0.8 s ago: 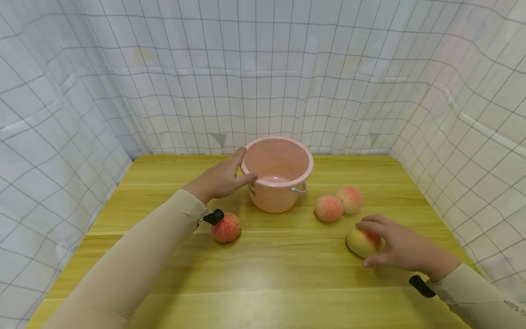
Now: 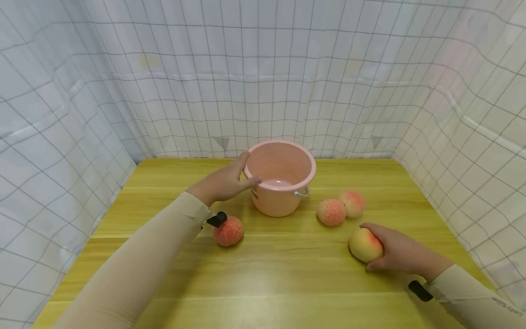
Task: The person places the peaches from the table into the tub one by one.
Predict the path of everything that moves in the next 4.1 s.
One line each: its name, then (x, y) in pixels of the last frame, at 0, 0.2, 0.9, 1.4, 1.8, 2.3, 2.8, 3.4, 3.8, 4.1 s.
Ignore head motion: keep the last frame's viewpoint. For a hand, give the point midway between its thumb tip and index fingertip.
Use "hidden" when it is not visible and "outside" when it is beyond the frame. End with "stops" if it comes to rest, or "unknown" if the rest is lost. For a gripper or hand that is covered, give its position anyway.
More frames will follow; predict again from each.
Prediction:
large yellow peach with red tip: (366, 245) (365, 245) (367, 234) (359, 205) (348, 184) (320, 165) (299, 156) (289, 156) (288, 157) (276, 184)
right hand: (352, 246) (352, 247) (352, 235) (345, 209) (333, 188) (306, 171) (285, 160) (275, 161) (275, 159) (277, 154)

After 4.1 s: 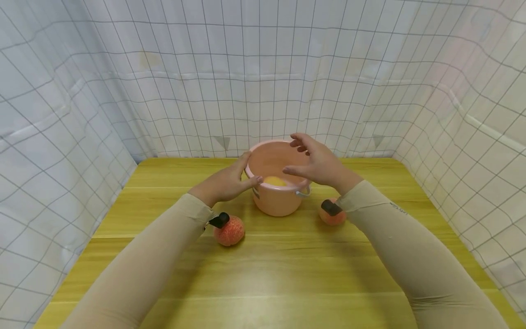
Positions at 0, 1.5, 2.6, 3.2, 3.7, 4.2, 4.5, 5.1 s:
right hand: (278, 153) (326, 178) (344, 202) (343, 203) (344, 202) (343, 203) (344, 203) (348, 195)

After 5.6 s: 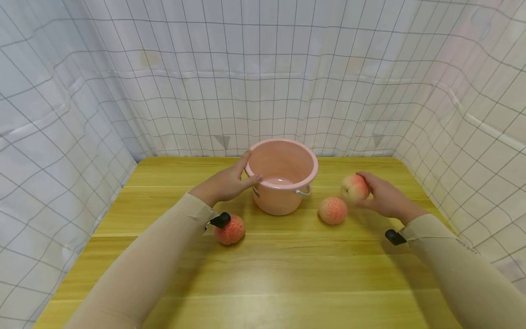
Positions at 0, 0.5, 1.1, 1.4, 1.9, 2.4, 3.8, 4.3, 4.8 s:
pale yellow and pink peach: (355, 188) (352, 181) (347, 172) (344, 167) (339, 160) (332, 155) (291, 154) stops
right hand: (347, 189) (343, 181) (337, 173) (333, 168) (328, 162) (321, 158) (281, 158) stops

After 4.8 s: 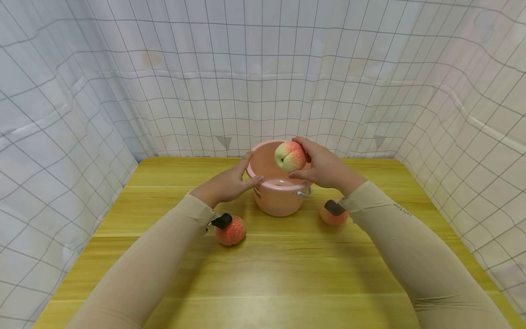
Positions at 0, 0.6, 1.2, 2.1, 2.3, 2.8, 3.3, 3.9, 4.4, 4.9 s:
pale yellow and pink peach: (290, 156) (290, 157) (283, 180) stops
right hand: (280, 162) (279, 161) (283, 156) (296, 157) (303, 159) (314, 170) (317, 187) (317, 203) (318, 215) (319, 215)

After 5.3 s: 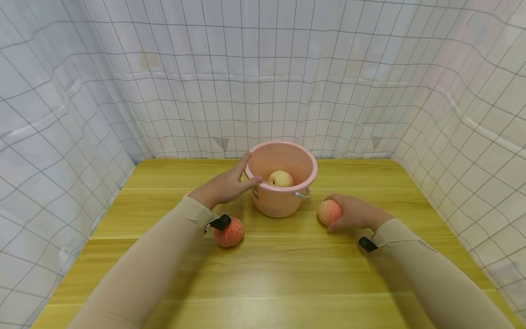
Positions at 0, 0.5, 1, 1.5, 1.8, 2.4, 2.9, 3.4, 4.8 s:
speckled pink and cream peach: (330, 213) (330, 213) (331, 212) (335, 201) (336, 194) (340, 179) (338, 168) (329, 161) (297, 157)
right hand: (316, 217) (316, 216) (317, 216) (320, 203) (322, 197) (323, 181) (321, 171) (313, 165) (282, 160)

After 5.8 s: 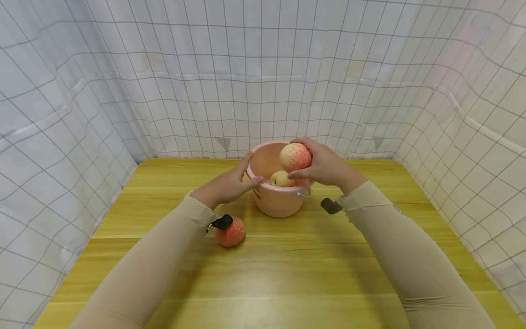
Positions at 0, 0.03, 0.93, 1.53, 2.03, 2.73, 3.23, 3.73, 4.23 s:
speckled pink and cream peach: (296, 158) (296, 158) (295, 178) stops
right hand: (280, 162) (280, 162) (282, 157) (289, 155) (292, 160) (295, 160) unknown

